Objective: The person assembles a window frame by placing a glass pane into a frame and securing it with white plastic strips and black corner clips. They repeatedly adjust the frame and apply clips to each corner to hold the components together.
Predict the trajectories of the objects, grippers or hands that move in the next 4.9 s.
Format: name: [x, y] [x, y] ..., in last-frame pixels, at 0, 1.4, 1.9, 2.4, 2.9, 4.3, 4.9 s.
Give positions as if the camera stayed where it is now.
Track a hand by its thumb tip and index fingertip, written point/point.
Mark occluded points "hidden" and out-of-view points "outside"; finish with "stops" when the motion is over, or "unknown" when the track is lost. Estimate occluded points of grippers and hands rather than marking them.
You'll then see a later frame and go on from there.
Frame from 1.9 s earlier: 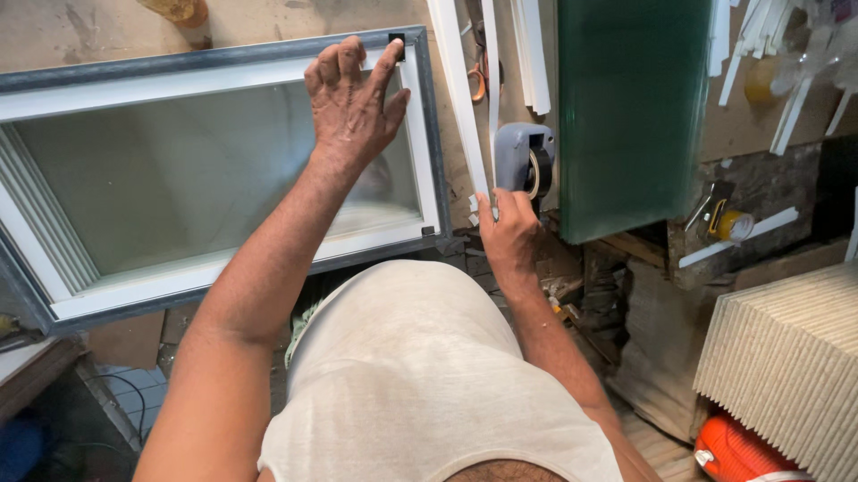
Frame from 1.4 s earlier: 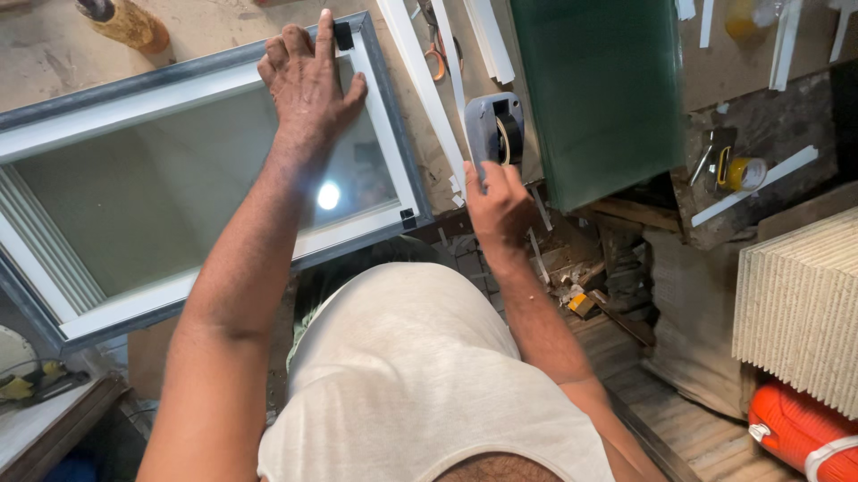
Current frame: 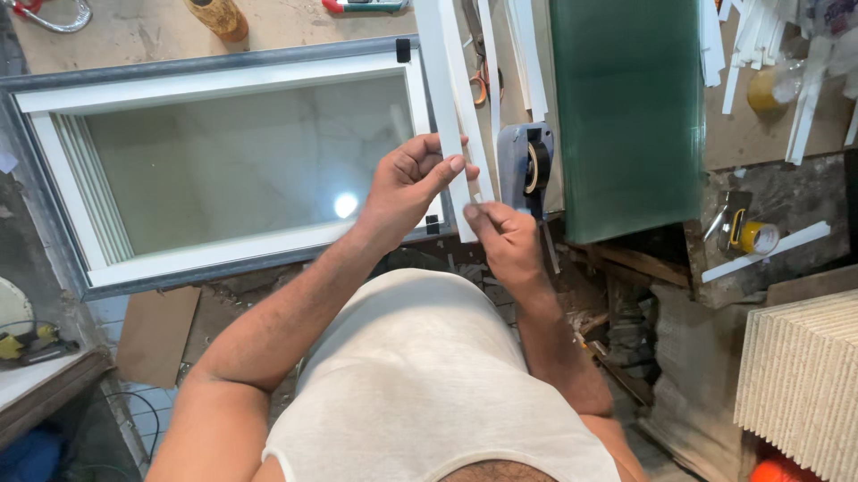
short white plastic strip: [452, 134] [143, 184] [79, 192] [57, 191] [35, 183] [41, 190] [51, 187]
piece of black tape: hidden [542, 230] [422, 291] [295, 314] [189, 284] [94, 280] [97, 284]
left hand: [456, 161]/[465, 146] [147, 204]/[131, 193] [62, 215]/[26, 201] [54, 235]/[33, 197] [35, 246]/[16, 201] [45, 272]/[19, 207] [15, 263]/[37, 217]
right hand: [469, 209]/[462, 215] [524, 217]/[532, 218] [380, 278]/[393, 286] [224, 315]/[249, 311] [101, 297]/[111, 289] outside/[31, 284] [281, 232]/[315, 234]

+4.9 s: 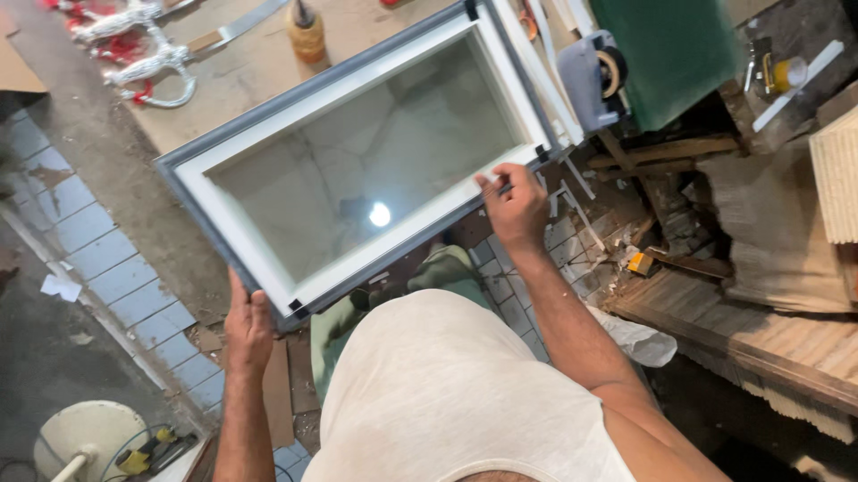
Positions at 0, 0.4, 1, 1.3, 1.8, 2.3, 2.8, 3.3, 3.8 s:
piece of black tape: hidden hidden hidden [621, 110] [475, 169] [280, 187] [207, 153] [186, 156] [173, 156]
left hand: [258, 294]/[234, 264] [264, 301]/[273, 288] [274, 342]/[284, 322] [247, 343]/[252, 327] [395, 218]/[368, 199] [258, 205]/[256, 202] [237, 188]/[186, 172] [262, 178]/[187, 163] [261, 175]/[181, 158]
right hand: [473, 176]/[495, 171] [631, 87]/[628, 97] [632, 104]/[625, 112] [620, 112]/[622, 115] [474, 197]/[469, 177] [264, 219]/[243, 158] [167, 149]/[173, 143] [128, 160]/[132, 148] [121, 179]/[103, 133]

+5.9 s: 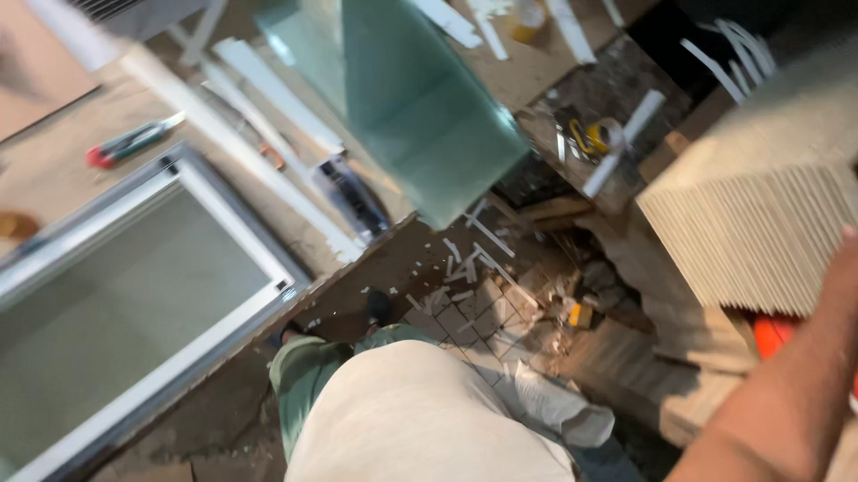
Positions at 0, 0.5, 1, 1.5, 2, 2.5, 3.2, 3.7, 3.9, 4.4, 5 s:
grey rectangular frame: hidden hidden [222, 219] [39, 342] [51, 343] [60, 342] stops
glass pane: [395, 94] [395, 94] [395, 94] [395, 94] [395, 94] [395, 94] [403, 88] [395, 77] [380, 73] [299, 289] [98, 329]

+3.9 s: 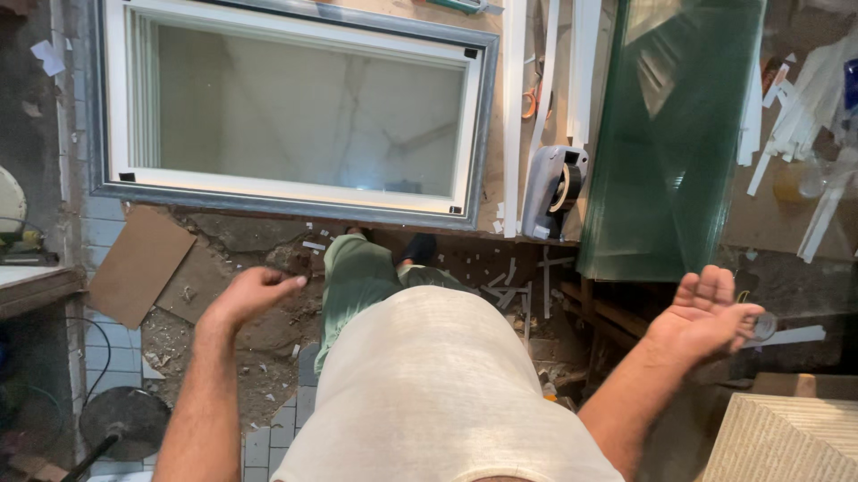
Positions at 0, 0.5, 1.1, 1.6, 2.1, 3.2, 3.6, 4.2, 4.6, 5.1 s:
glass pane: [670, 127] [474, 238] [293, 113] [298, 116] [303, 111] [296, 113] [292, 117] [316, 115] [306, 113] [289, 110]
long white plastic strip: [513, 87] [513, 87] [513, 87] [513, 87] [513, 87] [513, 87] [513, 87] [513, 87] [513, 87] [502, 138]
left hand: [304, 282]/[296, 287] [178, 131]/[189, 106] [85, 140]/[68, 103] [105, 149]/[89, 115] [106, 151]/[88, 116] [111, 150]/[51, 90] [102, 158]/[72, 112] [141, 21]/outside [120, 17]/outside [114, 99]/[71, 56]
right hand: [769, 308]/[741, 288] [768, 344]/[766, 317] [450, 177]/[471, 152] [449, 174]/[466, 150] [450, 177]/[464, 151] [433, 176]/[448, 145] [452, 206]/[473, 191] [453, 204]/[473, 190] [452, 204]/[473, 192] [492, 224]/[506, 230]

